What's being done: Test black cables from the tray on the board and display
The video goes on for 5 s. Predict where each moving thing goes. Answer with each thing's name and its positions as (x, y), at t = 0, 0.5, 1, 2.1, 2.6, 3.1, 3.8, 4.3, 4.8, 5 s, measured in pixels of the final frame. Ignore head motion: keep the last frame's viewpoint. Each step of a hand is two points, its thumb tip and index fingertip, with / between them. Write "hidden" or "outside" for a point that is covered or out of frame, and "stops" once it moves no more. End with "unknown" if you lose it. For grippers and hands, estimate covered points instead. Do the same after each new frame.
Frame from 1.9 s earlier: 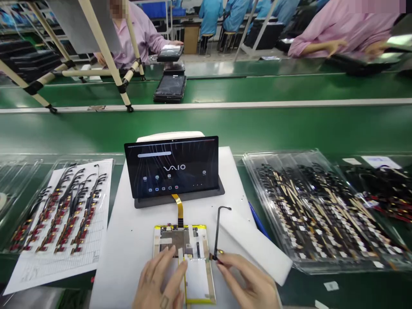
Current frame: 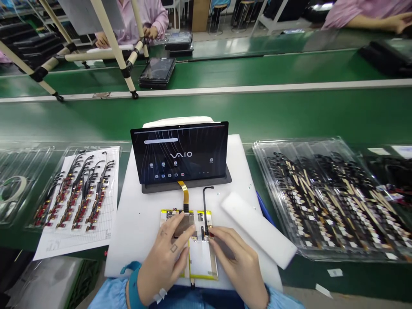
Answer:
white foam block: (259, 229) (259, 229) (259, 229) hidden (207, 240) (215, 249) (213, 235) (214, 232) (215, 229) (216, 228)
left hand: (182, 244)/(198, 229) (204, 259)/(206, 226) (179, 252)/(191, 226) (177, 224)/(193, 211) (201, 255)/(204, 222) (187, 253)/(203, 238) (190, 239)/(199, 227) (198, 232)/(202, 226) (195, 233)/(201, 224) (194, 233)/(202, 223)
right hand: (213, 237)/(208, 231) (217, 236)/(208, 232) (234, 252)/(224, 230) unknown

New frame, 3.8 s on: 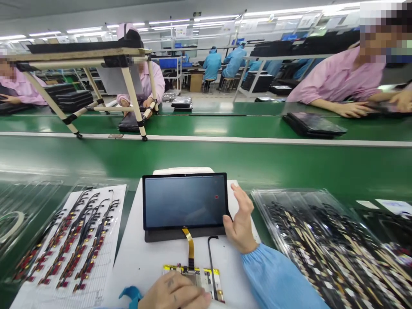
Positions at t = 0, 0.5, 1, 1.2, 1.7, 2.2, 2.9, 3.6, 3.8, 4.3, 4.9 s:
white foam block: (225, 306) (226, 302) (226, 298) (226, 296) (224, 292) (232, 301) (233, 300) (235, 308) outside outside (223, 305)
left hand: outside/(209, 294) (206, 300)/(210, 291) (203, 303)/(209, 289) (202, 302)/(210, 287) (203, 297)/(209, 280) (201, 300)/(208, 283) (203, 303)/(208, 283) (199, 302)/(208, 284) outside/(208, 287) outside/(207, 287) (197, 308)/(208, 289)
right hand: (224, 214)/(233, 192) (243, 204)/(249, 187) (249, 200)/(249, 188) (249, 201)/(250, 189) (248, 199)/(247, 189) (250, 201)/(249, 189) (239, 206)/(245, 189) (230, 211)/(237, 190) (232, 231)/(227, 226) (221, 238)/(218, 240) (237, 262)/(226, 257)

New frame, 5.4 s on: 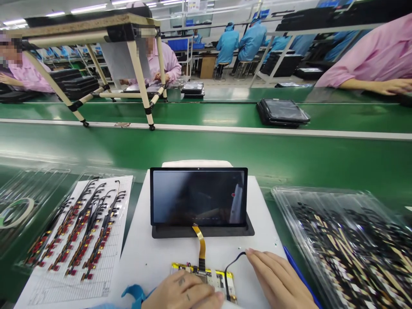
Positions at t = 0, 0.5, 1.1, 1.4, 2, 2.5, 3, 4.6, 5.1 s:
white foam block: (233, 306) outside outside outside outside outside outside outside outside
left hand: (213, 308)/(222, 293) outside/(221, 293) outside/(221, 297) outside/(221, 298) outside/(221, 298) outside/(222, 302) outside/(222, 301) outside/(224, 308) outside
right hand: (261, 271)/(252, 256) (261, 272)/(255, 257) (264, 275)/(255, 258) (263, 273)/(254, 258) (269, 291)/(256, 258) (276, 289)/(260, 262) (274, 282)/(261, 263) unknown

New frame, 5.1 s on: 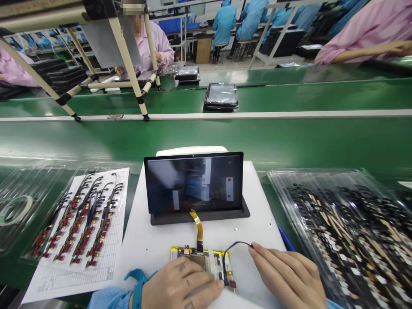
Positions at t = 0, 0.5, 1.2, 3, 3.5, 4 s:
white foam block: (232, 300) (221, 292) (221, 287) stops
left hand: (209, 306)/(222, 284) outside/(215, 274) (228, 236)/(233, 242) (145, 200)/(146, 192) (145, 199)/(140, 189) (145, 198)/(141, 188)
right hand: (270, 267)/(247, 250) (259, 247)/(246, 242) (255, 247)/(249, 245) unknown

